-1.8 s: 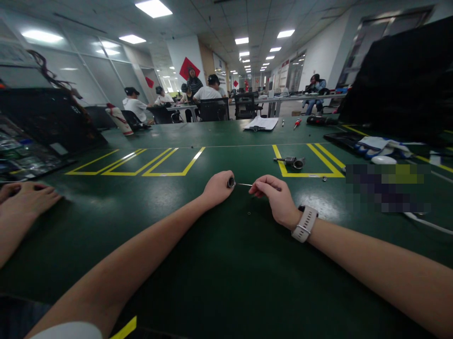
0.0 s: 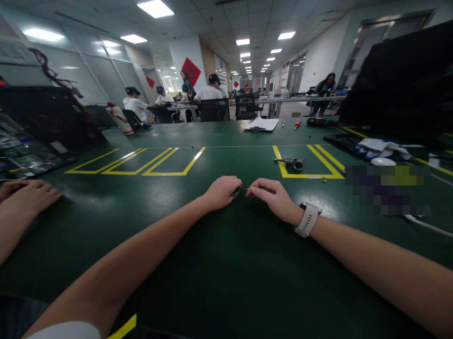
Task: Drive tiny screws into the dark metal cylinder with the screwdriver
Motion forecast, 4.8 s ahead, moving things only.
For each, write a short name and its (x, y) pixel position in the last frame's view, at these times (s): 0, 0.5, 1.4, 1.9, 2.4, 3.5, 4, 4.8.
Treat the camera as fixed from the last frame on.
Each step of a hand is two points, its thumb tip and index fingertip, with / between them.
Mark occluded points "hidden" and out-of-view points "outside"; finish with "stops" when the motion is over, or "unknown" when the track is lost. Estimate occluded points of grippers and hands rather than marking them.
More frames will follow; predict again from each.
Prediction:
dark metal cylinder: (236, 191) (235, 190) (235, 190) (234, 189) (233, 189) (220, 174) (224, 173) (236, 187)
purple-handled screwdriver: (259, 189) (258, 192) (256, 188) (256, 187) (255, 189) (238, 214) (251, 263) (307, 216)
left hand: (237, 191)/(238, 192) (236, 190)/(237, 191) (236, 190)/(238, 192) (237, 189)/(238, 191) (236, 189)/(237, 192) (225, 175)/(221, 175) (230, 175)/(226, 172) (245, 190)/(244, 184)
right hand: (251, 189)/(249, 196) (250, 190)/(247, 197) (255, 182)/(253, 188) (255, 182)/(252, 189) (252, 184)/(251, 190) (236, 223)/(227, 219) (279, 277)/(254, 289) (301, 208)/(301, 216)

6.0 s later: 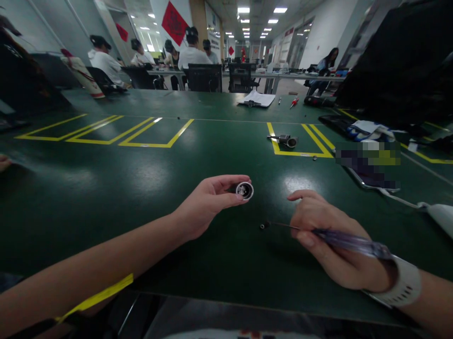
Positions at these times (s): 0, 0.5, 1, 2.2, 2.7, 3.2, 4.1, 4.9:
dark metal cylinder: (244, 191) (250, 202) (246, 204) (244, 194) (247, 195) (250, 202) (248, 206) (244, 203)
purple-handled screwdriver: (326, 236) (301, 246) (293, 259) (302, 210) (301, 235) (302, 244) (295, 256) (302, 200)
tiny black screw: (267, 223) (254, 205) hidden hidden hidden hidden hidden hidden
left hand: (249, 199)/(252, 180) (255, 211)/(259, 190) (252, 208)/(256, 194) (252, 202)/(248, 184) (252, 201)/(250, 183) (256, 208)/(257, 191) (252, 206)/(258, 197) (250, 200)/(253, 192)
right hand: (299, 235)/(299, 242) (279, 240)/(277, 243) (269, 246)/(270, 250) (284, 208)/(287, 222) (284, 231)/(282, 240) (276, 236)/(275, 238) (270, 240)/(273, 245) (285, 194)/(288, 210)

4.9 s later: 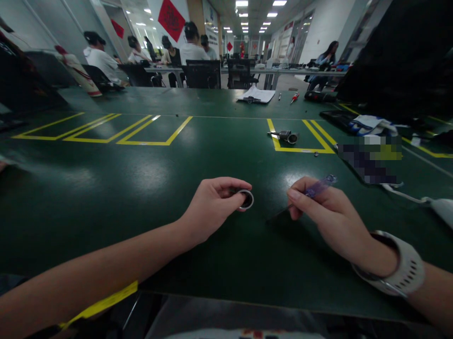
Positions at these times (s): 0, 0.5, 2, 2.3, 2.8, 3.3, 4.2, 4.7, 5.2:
dark metal cylinder: (245, 200) (246, 199) (255, 199) (252, 202) (252, 203) (252, 203) (236, 176) (218, 147) (218, 154)
purple-handled screwdriver: (304, 196) (302, 200) (308, 235) (304, 239) (306, 248) (303, 248) (311, 250) (269, 153) (247, 155)
left hand: (250, 197)/(253, 189) (252, 196)/(255, 188) (258, 201)/(262, 191) (255, 202)/(261, 193) (254, 202)/(261, 192) (254, 202)/(260, 191) (245, 192)/(244, 166) (228, 157)/(219, 144) (231, 160)/(224, 157)
right hand: (287, 190)/(290, 207) (284, 198)/(287, 212) (279, 228)/(279, 231) (276, 233)/(276, 235) (274, 237)/(276, 241) (274, 237)/(278, 240) (280, 238)/(280, 241) (254, 152)/(253, 154) (247, 149)/(239, 154)

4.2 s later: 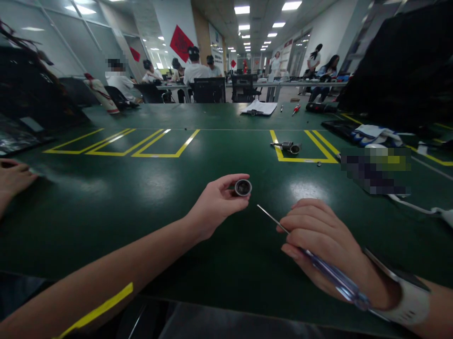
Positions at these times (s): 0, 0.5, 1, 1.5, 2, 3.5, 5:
dark metal cylinder: (242, 187) (225, 160) (225, 166) (229, 171) (226, 169) (228, 172) (229, 173)
purple-handled screwdriver: (311, 257) (272, 167) (252, 168) (252, 177) (252, 172) stops
left hand: (250, 202)/(249, 178) (234, 168)/(226, 157) (237, 171)/(231, 168) (233, 172)/(230, 173) (235, 170)/(230, 172) (237, 172)/(231, 174) (237, 175)/(231, 176)
right hand: (283, 245)/(283, 248) (258, 166)/(257, 167) (252, 162)/(245, 167) (245, 175)/(239, 181) (252, 167)/(247, 172) (255, 167)/(251, 171) (255, 166)/(251, 170)

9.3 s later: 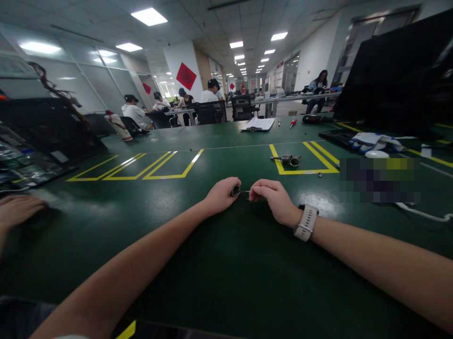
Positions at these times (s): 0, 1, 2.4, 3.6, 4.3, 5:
right hand: (253, 189)/(252, 197) (257, 183)/(254, 188) (256, 185)/(252, 190) (256, 183)/(253, 188) (255, 183)/(252, 189) (262, 182)/(261, 189)

